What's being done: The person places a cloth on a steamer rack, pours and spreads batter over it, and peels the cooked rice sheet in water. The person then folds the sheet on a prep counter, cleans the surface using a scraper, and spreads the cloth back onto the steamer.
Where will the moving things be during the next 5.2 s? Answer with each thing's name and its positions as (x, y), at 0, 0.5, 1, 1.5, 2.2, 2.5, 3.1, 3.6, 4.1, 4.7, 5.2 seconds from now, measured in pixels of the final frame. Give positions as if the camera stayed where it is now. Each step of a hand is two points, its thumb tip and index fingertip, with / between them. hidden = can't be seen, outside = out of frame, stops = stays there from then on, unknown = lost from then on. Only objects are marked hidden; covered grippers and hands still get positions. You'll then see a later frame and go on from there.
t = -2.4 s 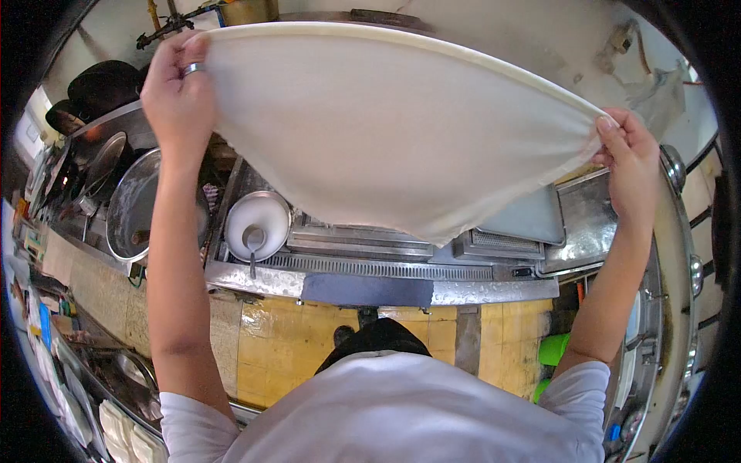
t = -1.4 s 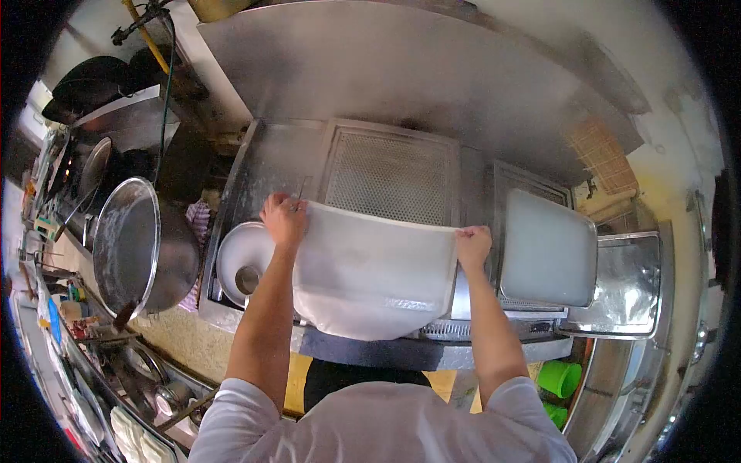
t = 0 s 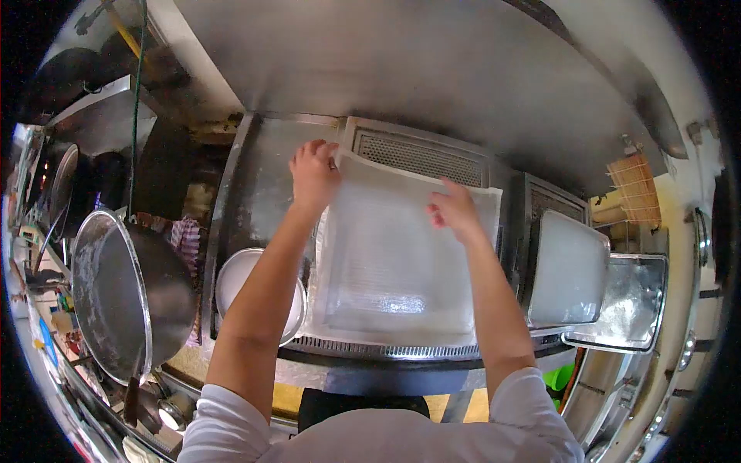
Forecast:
white steaming cloth: (399, 255) (404, 261) (409, 255) (414, 263) (392, 250) (408, 264) (405, 264) (405, 267) (393, 256) stops
long wooden-handled ladle: (134, 388) (134, 388) (134, 388) (134, 388) (134, 388) (134, 388) (134, 388) (134, 388) (134, 388) (134, 388) (99, 362)
left hand: (330, 165)/(334, 144) (333, 172)/(346, 152) (333, 215)/(339, 194) (334, 336)/(340, 320) (383, 397)/(381, 386) (364, 400)/(362, 389) (324, 411)/(323, 400) (342, 413)/(339, 403) (406, 413)/(406, 402) (239, 452)/(225, 442) (130, 402)/(124, 388)
right hand: (432, 196)/(444, 179) (344, 174)/(338, 166) (344, 317)/(345, 307) (472, 336)/(469, 332) (485, 204)/(489, 182) (482, 307)/(498, 279) (345, 311)/(342, 310) (461, 329)/(461, 324) (423, 397)/(426, 389) (250, 451)/(220, 432) (77, 377)/(75, 370)

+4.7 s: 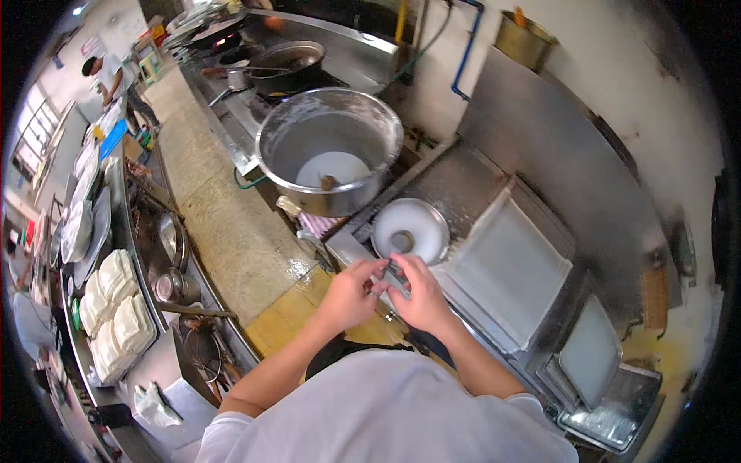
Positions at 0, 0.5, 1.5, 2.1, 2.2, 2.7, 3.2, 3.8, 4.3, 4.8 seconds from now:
long wooden-handled ladle: (328, 183) (310, 145) (344, 159) (348, 157) (354, 157) (345, 161) (334, 162) (318, 161) (333, 164) (286, 126)
left hand: (384, 286)/(387, 267) (292, 192)/(294, 182) (296, 186)/(295, 179) (298, 187)/(298, 180) (298, 187)/(297, 179) (293, 188)/(296, 176) (294, 189)/(296, 177) (286, 175)/(288, 166) (326, 164)/(334, 149) (297, 115)/(295, 111)
right hand: (394, 291)/(397, 254) (327, 119)/(332, 116) (367, 181)/(372, 182) (375, 180)/(377, 179) (380, 170)/(383, 173) (357, 180)/(360, 174) (333, 178)/(341, 177) (337, 172)/(341, 173) (337, 155)/(334, 148) (400, 223)/(407, 224)

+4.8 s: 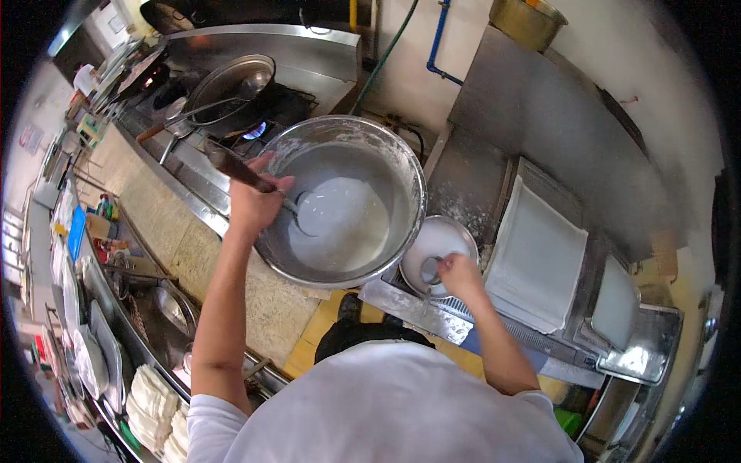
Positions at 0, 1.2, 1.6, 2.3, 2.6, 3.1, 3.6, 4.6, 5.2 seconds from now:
long wooden-handled ladle: (269, 191) (259, 197) (262, 203) (261, 189) (255, 176) (261, 193) stops
small metal measuring cup: (431, 270) (389, 179) (350, 194) (334, 248) (324, 224) (388, 211) (521, 260) (558, 270) (557, 282)
left hand: (284, 181)/(278, 176) (258, 187)/(251, 165) (254, 195)/(247, 173) (255, 183)/(249, 162) (250, 171)/(249, 157) (239, 223)/(216, 202) (484, 310)/(490, 292) (515, 308)/(519, 294) (497, 305)/(501, 291)
right hand: (439, 266)/(444, 262) (396, 202)/(400, 203) (363, 206)/(366, 206) (348, 256)/(347, 259) (341, 236)/(342, 245) (412, 235)/(406, 241) (541, 289)/(536, 295) (560, 285)/(559, 288) (555, 298)/(554, 302)

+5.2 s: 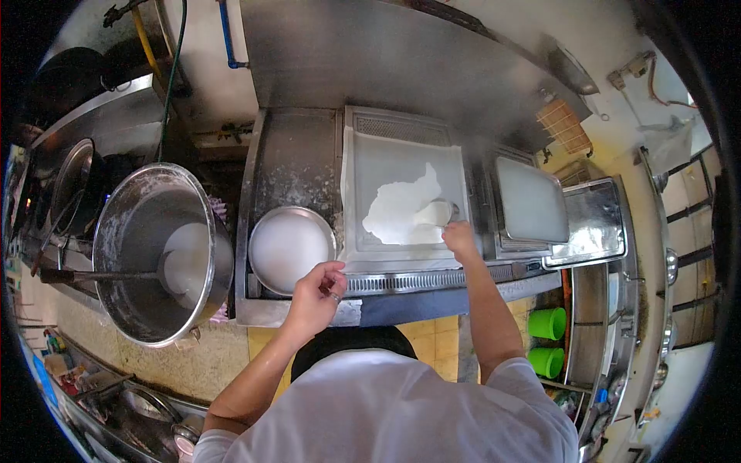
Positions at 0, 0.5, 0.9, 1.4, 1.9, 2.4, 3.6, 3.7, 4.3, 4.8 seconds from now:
small metal measuring cup: (441, 214) (442, 170) (458, 157) (479, 198) (488, 202) (439, 197) (291, 263) stops
left hand: (342, 285)/(342, 268) (360, 272)/(361, 256) (404, 237)/(382, 214) (410, 178)/(384, 159) (457, 181)/(438, 157) (333, 225)/(318, 211) (310, 361)/(295, 350) (320, 382)/(302, 375) outside outside
right hand: (445, 232)/(446, 236) (444, 196)/(443, 190) (461, 197)/(461, 175) (481, 238)/(478, 216) (490, 246)/(488, 221) (453, 236)/(445, 214) (320, 342)/(305, 328) (326, 369)/(307, 356) outside outside

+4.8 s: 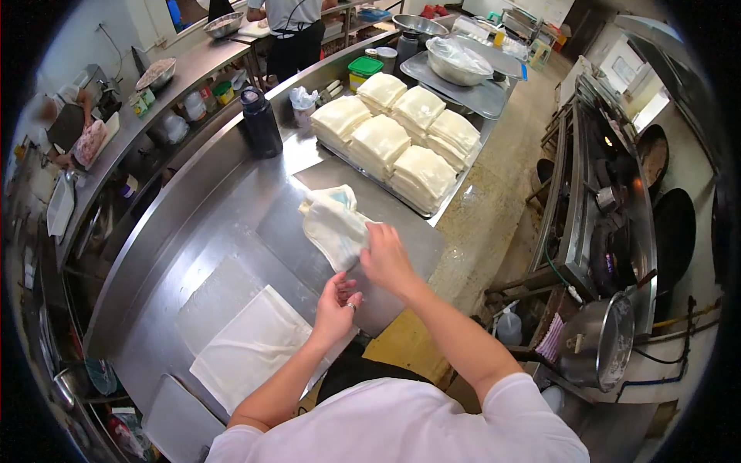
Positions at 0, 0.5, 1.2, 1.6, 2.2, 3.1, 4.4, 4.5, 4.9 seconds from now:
steel steamer lid: (347, 243) (362, 249) (510, 412) outside outside outside outside stops
white rag with blue patch: (335, 226) (342, 236) (511, 411) outside outside outside stops
left hand: (358, 296)/(345, 272) (358, 297)/(352, 277) (512, 461)/(517, 455) outside outside/(537, 461) (546, 452)/(548, 449) outside outside outside/(410, 461)
right hand: (365, 249)/(370, 228) (363, 248)/(370, 238) (515, 439)/(526, 436) outside outside outside outside outside outside

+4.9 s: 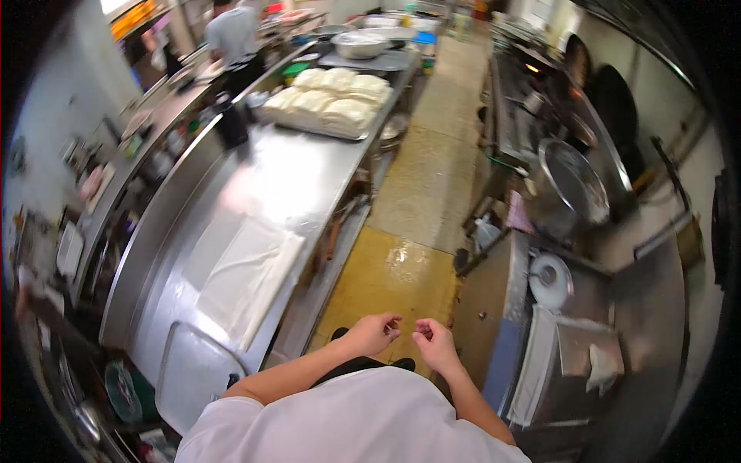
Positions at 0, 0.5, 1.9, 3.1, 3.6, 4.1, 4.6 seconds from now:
white steaming cloth: (250, 281) (249, 276) (331, 320) outside outside outside outside
left hand: (399, 333)/(399, 318) (249, 331)/(241, 325) (351, 383)/(350, 391) unknown
right hand: (415, 334)/(418, 324) (285, 309)/(285, 299) (436, 325)/(434, 326) unknown

